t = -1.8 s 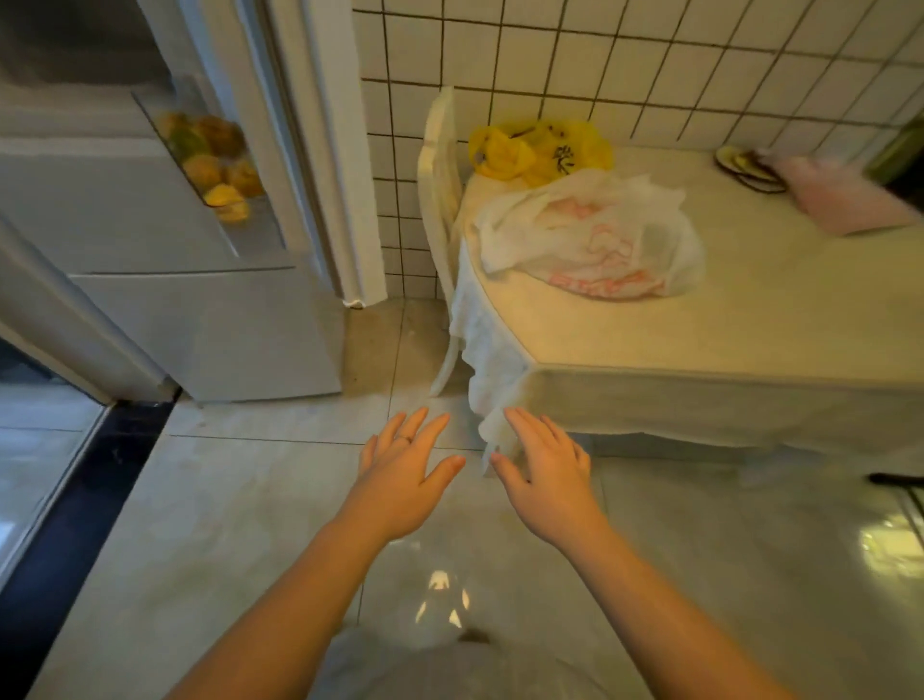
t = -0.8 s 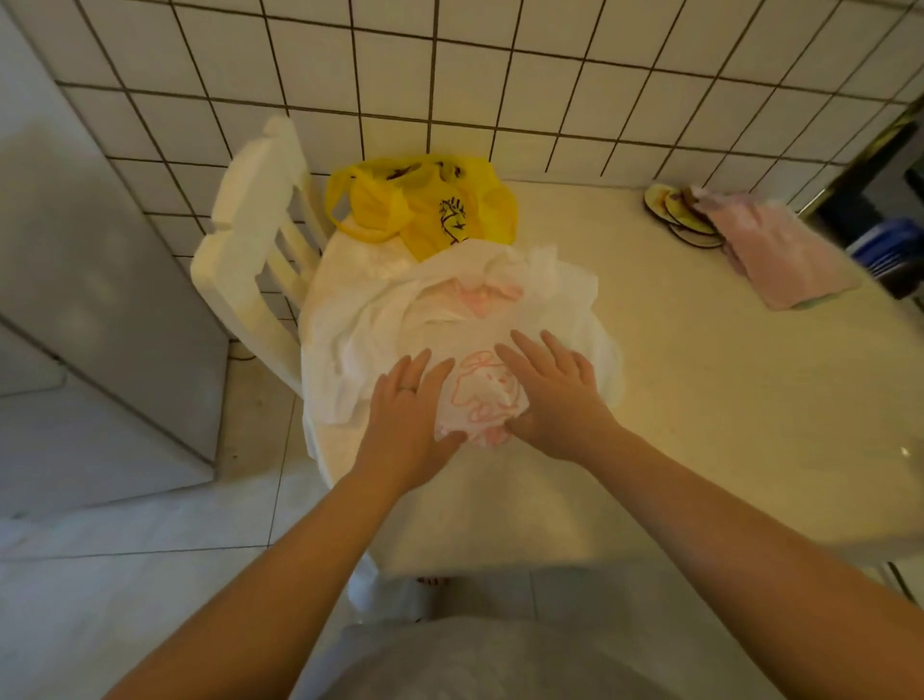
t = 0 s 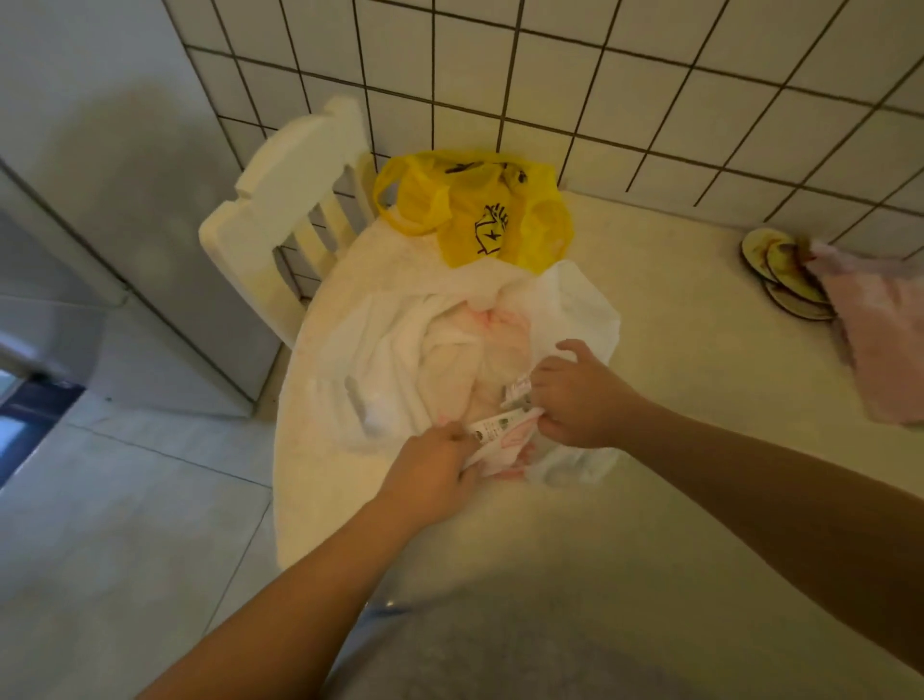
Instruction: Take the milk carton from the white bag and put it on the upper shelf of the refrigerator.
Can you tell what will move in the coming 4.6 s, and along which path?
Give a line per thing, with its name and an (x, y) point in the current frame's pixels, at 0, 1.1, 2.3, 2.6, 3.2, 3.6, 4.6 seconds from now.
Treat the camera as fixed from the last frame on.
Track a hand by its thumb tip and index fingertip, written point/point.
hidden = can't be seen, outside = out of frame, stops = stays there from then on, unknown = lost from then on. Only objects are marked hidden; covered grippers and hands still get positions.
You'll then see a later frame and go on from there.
white plastic bag with red print: (469, 372) (485, 411) (484, 394) (484, 394) (484, 394) (484, 394) hidden
green and white milk carton: (498, 426) (523, 437) (498, 447) (438, 553) outside outside outside
green and white milk carton: (517, 390) (563, 390) (621, 369) (571, 454) outside outside outside
left hand: (480, 465)/(483, 450) (555, 476)/(544, 466) (478, 428)/(466, 427) (409, 496)/(412, 499) outside outside outside
right hand: (545, 418)/(550, 417) (604, 404)/(591, 379) (643, 363)/(663, 334) (577, 427)/(564, 406) outside outside outside

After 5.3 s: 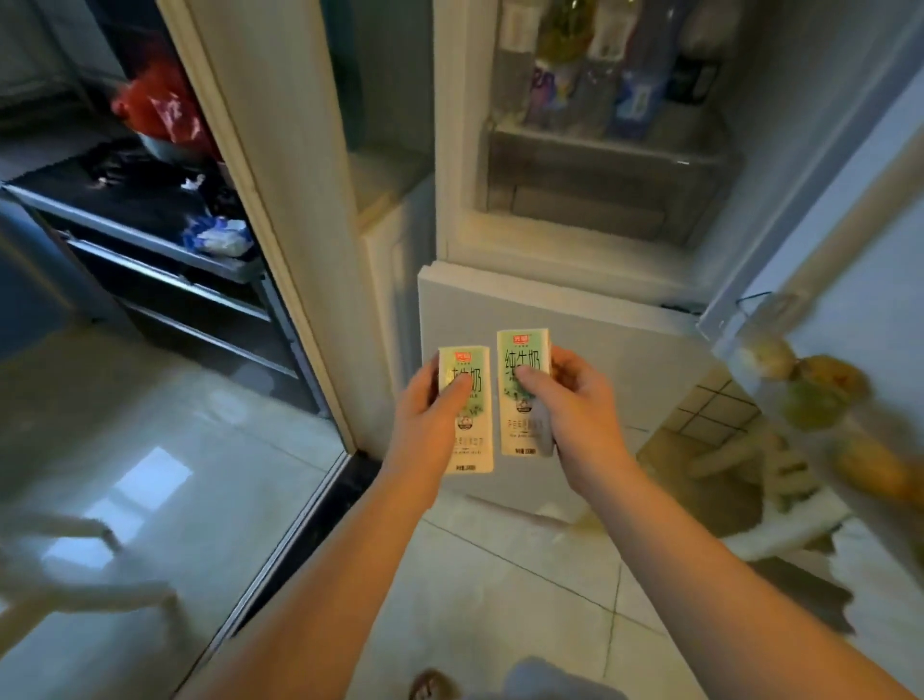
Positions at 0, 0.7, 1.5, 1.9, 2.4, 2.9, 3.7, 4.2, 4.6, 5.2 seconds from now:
green and white milk carton: (466, 410) (624, 9) outside outside outside outside outside outside outside hidden
green and white milk carton: (524, 393) (682, 16) outside outside outside outside outside outside outside hidden
left hand: (465, 375)/(469, 355) outside outside outside outside outside outside outside (584, 16)/outside (543, 387)/(521, 328)
right hand: (519, 367)/(526, 351) outside outside outside outside outside outside outside (631, 19)/outside (594, 395)/(627, 339)

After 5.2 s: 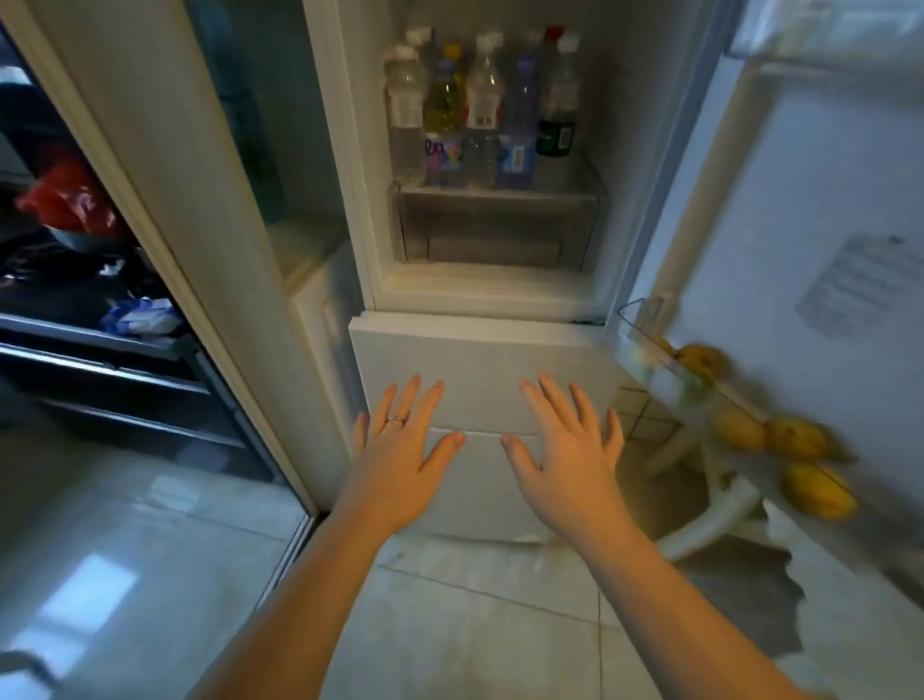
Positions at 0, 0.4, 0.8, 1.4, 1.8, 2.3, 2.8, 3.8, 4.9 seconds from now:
left hand: (460, 429)/(437, 379) (574, 683)/(541, 610) outside outside outside outside outside outside outside
right hand: (506, 428)/(526, 374) (649, 679)/(652, 601) outside outside outside outside outside outside outside

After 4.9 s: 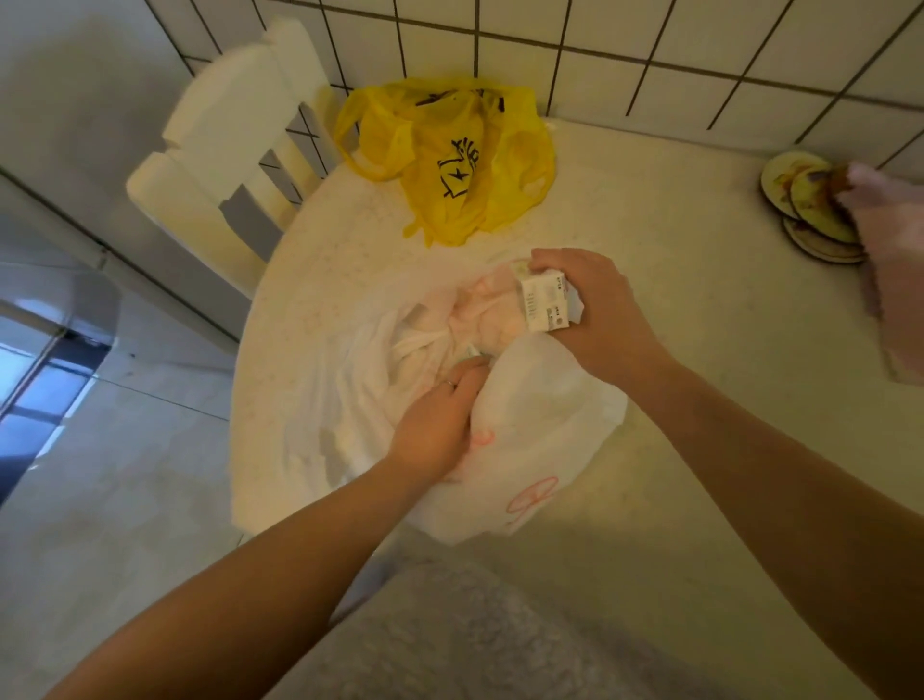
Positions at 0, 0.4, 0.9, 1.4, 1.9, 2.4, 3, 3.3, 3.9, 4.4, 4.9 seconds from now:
white plastic bag with red print: (450, 404) (384, 431) (384, 431) (384, 431) hidden hidden hidden hidden hidden hidden hidden
green and white milk carton: (474, 361) (411, 361) (200, 494) outside outside outside outside outside outside hidden hidden
green and white milk carton: (543, 299) (504, 294) (230, 480) outside outside outside outside outside outside hidden hidden
left hand: (495, 416)/(494, 370) (425, 384)/(389, 356) (144, 479)/(161, 463) outside outside outside outside outside outside unknown
right hand: (538, 322)/(535, 266) (474, 335)/(504, 265) (220, 481)/(215, 449) outside outside outside outside outside outside unknown

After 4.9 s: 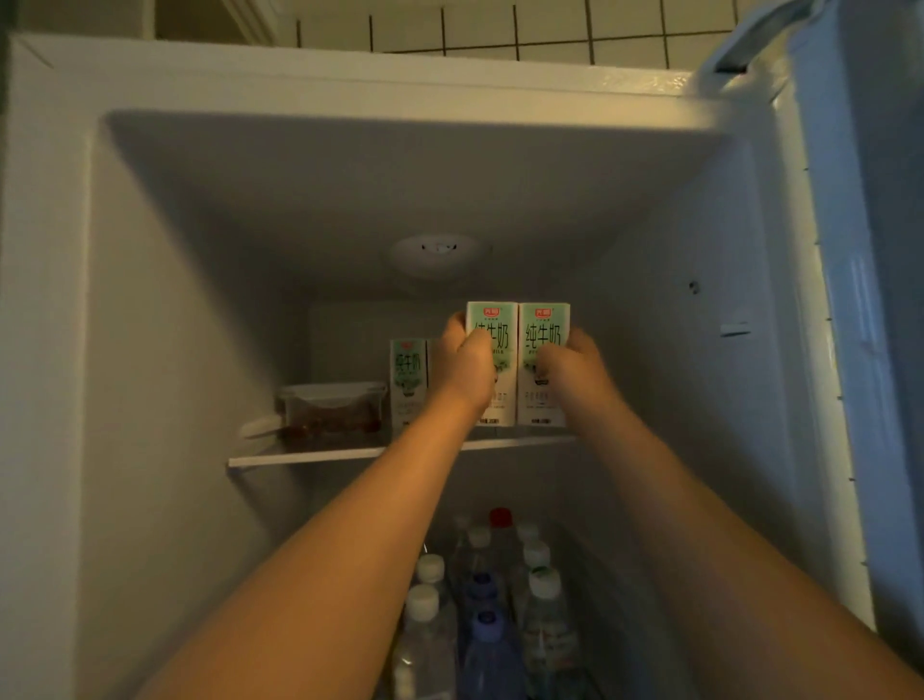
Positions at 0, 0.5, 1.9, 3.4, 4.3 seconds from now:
green and white milk carton: (492, 364) (486, 378) (487, 374) (497, 384) (497, 384)
green and white milk carton: (544, 364) (533, 375) (520, 374) (532, 375) (532, 375)
left hand: (486, 333)/(502, 327) (487, 389)/(477, 317) (499, 371)/(508, 328) (441, 397)/(406, 357) unknown
right hand: (539, 361)/(527, 336) (541, 406)/(523, 386) (524, 382)/(523, 376) (496, 393)/(515, 364) unknown

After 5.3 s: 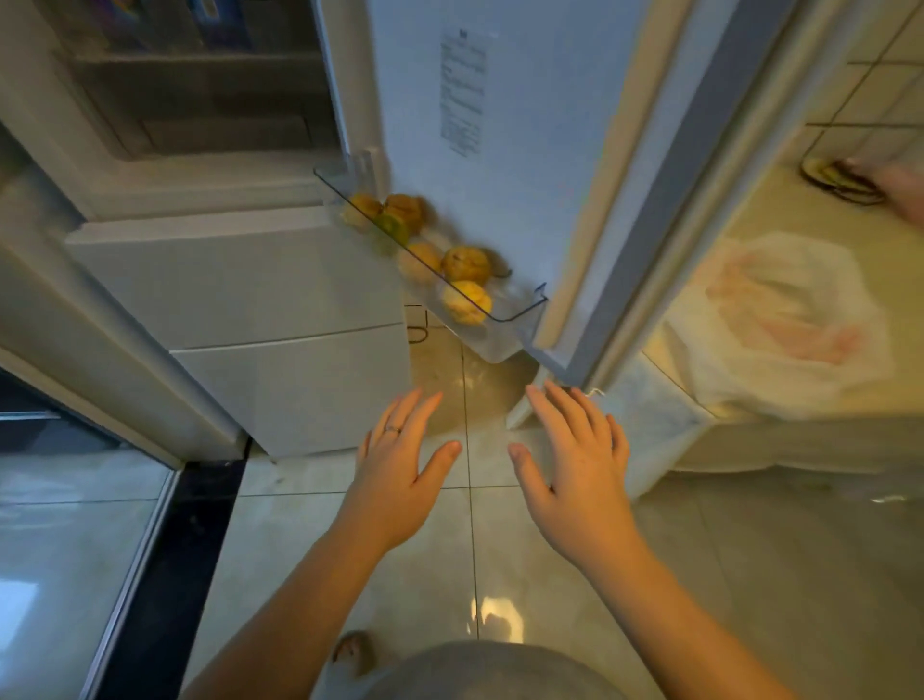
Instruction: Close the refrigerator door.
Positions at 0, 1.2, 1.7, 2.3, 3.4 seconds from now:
white refrigerator door: (577, 166) (506, 215) (217, 226) (81, 134) (120, 64)
left hand: (453, 438)/(437, 387) (483, 407)/(480, 375) (194, 429)/(218, 403) outside/(26, 334) (14, 173)/(48, 189)
right hand: (515, 442)/(529, 387) (537, 456)/(564, 370) (222, 522)/(261, 406) (25, 393)/(49, 302) (109, 264)/(94, 192)

